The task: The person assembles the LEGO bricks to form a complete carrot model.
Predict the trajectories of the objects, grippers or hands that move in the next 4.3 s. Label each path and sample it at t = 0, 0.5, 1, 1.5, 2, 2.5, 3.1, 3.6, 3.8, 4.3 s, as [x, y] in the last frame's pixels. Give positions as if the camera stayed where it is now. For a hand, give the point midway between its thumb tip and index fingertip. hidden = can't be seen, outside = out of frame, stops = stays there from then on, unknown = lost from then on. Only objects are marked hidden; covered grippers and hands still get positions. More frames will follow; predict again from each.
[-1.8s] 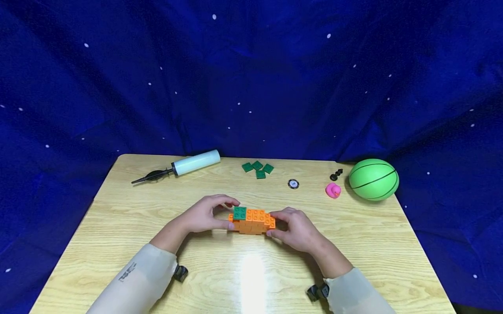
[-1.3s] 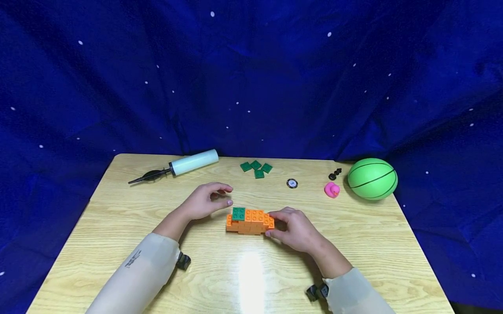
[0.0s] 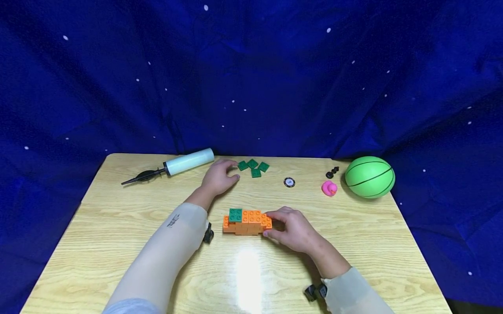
green square LEGO plate: [243, 166] [241, 168] [237, 181] [237, 190] [237, 190] [241, 203] [246, 214] stops
left hand: [242, 169] [246, 171] [242, 181] [243, 189] [243, 190] [247, 203] [251, 214] stops

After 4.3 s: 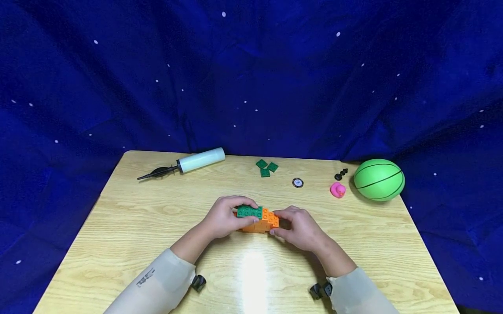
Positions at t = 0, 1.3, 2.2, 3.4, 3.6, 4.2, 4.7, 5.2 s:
green square LEGO plate: [272, 167] [272, 167] [273, 167] [274, 175] [274, 177] [274, 190] [272, 203] [269, 212]
left hand: [261, 212] [248, 220] stops
right hand: [274, 219] [278, 202] [276, 171] [276, 174] [276, 176] [276, 189] [274, 202] [270, 211]

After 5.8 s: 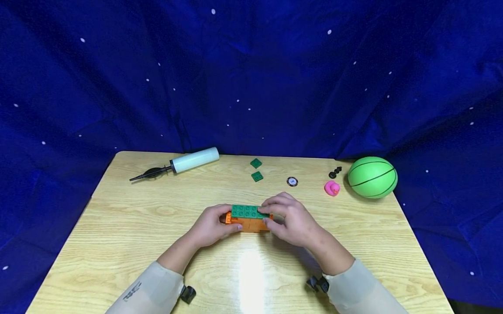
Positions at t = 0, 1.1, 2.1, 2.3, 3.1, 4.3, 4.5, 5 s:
green square LEGO plate: [257, 176] [257, 176] [257, 176] [256, 176] [257, 176] [265, 186] [266, 190] [270, 195]
right hand: [263, 213] [268, 201] [260, 179] [260, 176] [259, 173] [267, 184] [268, 187] [273, 195]

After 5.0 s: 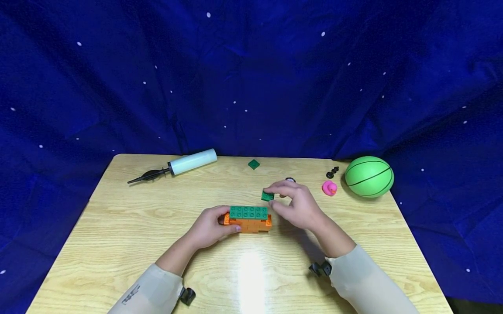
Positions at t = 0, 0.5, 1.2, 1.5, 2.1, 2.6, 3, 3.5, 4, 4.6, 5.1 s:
green square LEGO plate: [267, 195] [269, 207] [267, 211] [268, 212] [268, 212] [268, 212] [268, 212] [269, 212] [269, 211] [273, 208] [273, 208]
left hand: [245, 219] [245, 219] [245, 218] [245, 218] [245, 218] [245, 218] [245, 218] [245, 217] [245, 218] [244, 220] [233, 214]
right hand: [270, 195] [272, 207] [267, 212] [267, 212] [266, 211] [266, 213] [266, 212] [266, 213] [267, 215] [270, 226] [273, 226]

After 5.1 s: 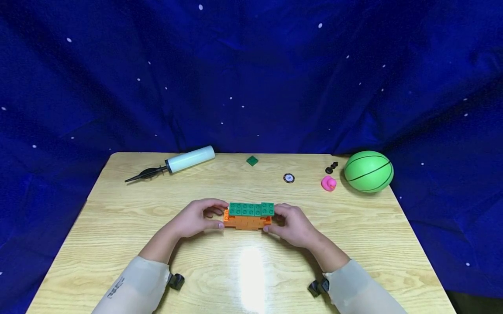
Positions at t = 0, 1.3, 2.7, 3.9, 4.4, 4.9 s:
green square LEGO plate: [252, 160] [252, 160] [253, 160] [239, 169] [234, 174] [229, 182]
left hand: [231, 212] [238, 174] [258, 164] [244, 170] [238, 175] [234, 182]

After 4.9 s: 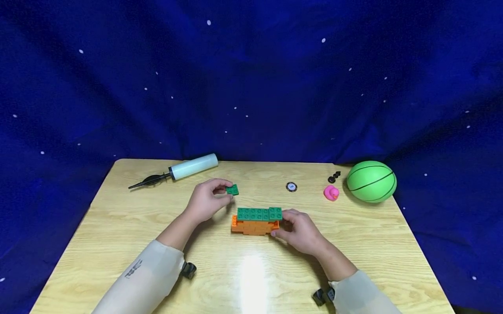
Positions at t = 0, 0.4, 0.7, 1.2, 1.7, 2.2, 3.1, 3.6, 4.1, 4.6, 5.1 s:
green square LEGO plate: [232, 190] [232, 197] [232, 202] [237, 211] stops
left hand: [237, 190] [236, 196] [236, 202] [242, 212] [244, 215] [244, 214] [244, 215] [243, 213] [244, 210] [241, 215] [241, 217]

